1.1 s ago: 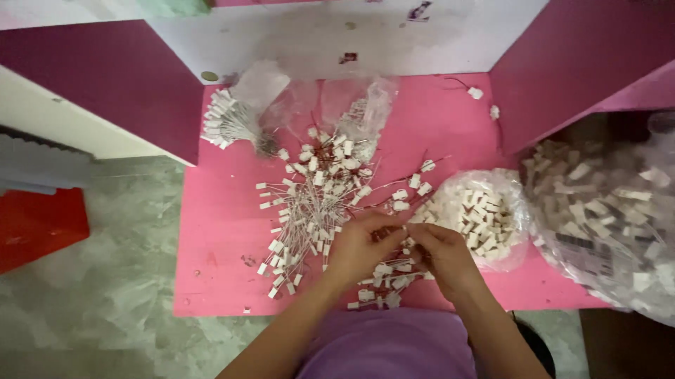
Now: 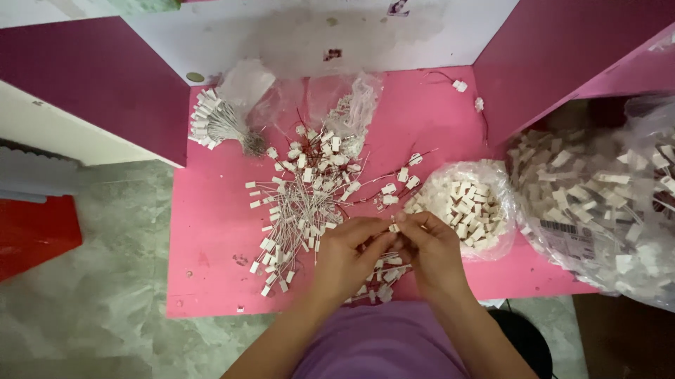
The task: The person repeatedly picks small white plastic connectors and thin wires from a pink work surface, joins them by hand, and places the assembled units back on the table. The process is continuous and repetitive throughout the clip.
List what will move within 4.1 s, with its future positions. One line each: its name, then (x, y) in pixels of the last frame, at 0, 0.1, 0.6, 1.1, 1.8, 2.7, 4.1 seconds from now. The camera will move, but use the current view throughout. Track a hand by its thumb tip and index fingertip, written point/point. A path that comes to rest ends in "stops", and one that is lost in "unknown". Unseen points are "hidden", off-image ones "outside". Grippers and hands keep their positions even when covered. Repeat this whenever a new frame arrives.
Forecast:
small white connector with wires: (394, 227) (391, 229) (366, 245) hidden hidden hidden hidden
white two-wire lead with plug: hidden hidden hidden (242, 260) (324, 243) (331, 297) (322, 288)
left hand: (388, 237)/(387, 222) (387, 238)/(388, 225) (253, 249)/(252, 244) (230, 266)/(237, 266) (325, 241)/(330, 239) (369, 253)/(376, 261) (361, 237)/(363, 250)
right hand: (403, 217)/(405, 227) (399, 219)/(400, 226) (418, 216)/(410, 218) (378, 227)/(373, 237) (334, 254)/(328, 253) (378, 229)/(374, 232) (384, 213)/(377, 214)

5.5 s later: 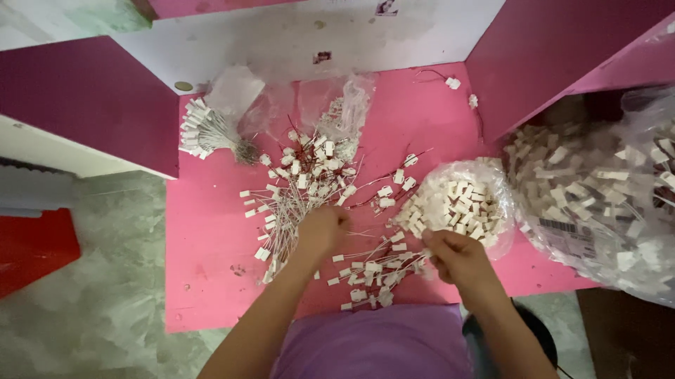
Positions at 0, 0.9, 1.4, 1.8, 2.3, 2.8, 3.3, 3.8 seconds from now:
small white plastic connector: (426, 234) (413, 241) (396, 235) (401, 233) (403, 241) (412, 245) (409, 246) hidden
left hand: (347, 223)/(347, 220) (376, 221)/(381, 213) (390, 243)/(395, 234) (398, 236)/(396, 228) (397, 249)/(401, 237) (409, 254)/(410, 241) (405, 257)/(409, 240) (386, 257)/(383, 248)
right hand: (428, 235)/(423, 250) (419, 242)/(414, 258) (398, 240)/(390, 250) (411, 238)/(401, 248) (415, 239)/(412, 237) (422, 233)/(419, 236) (418, 236)/(414, 242) (426, 281)/(413, 281)

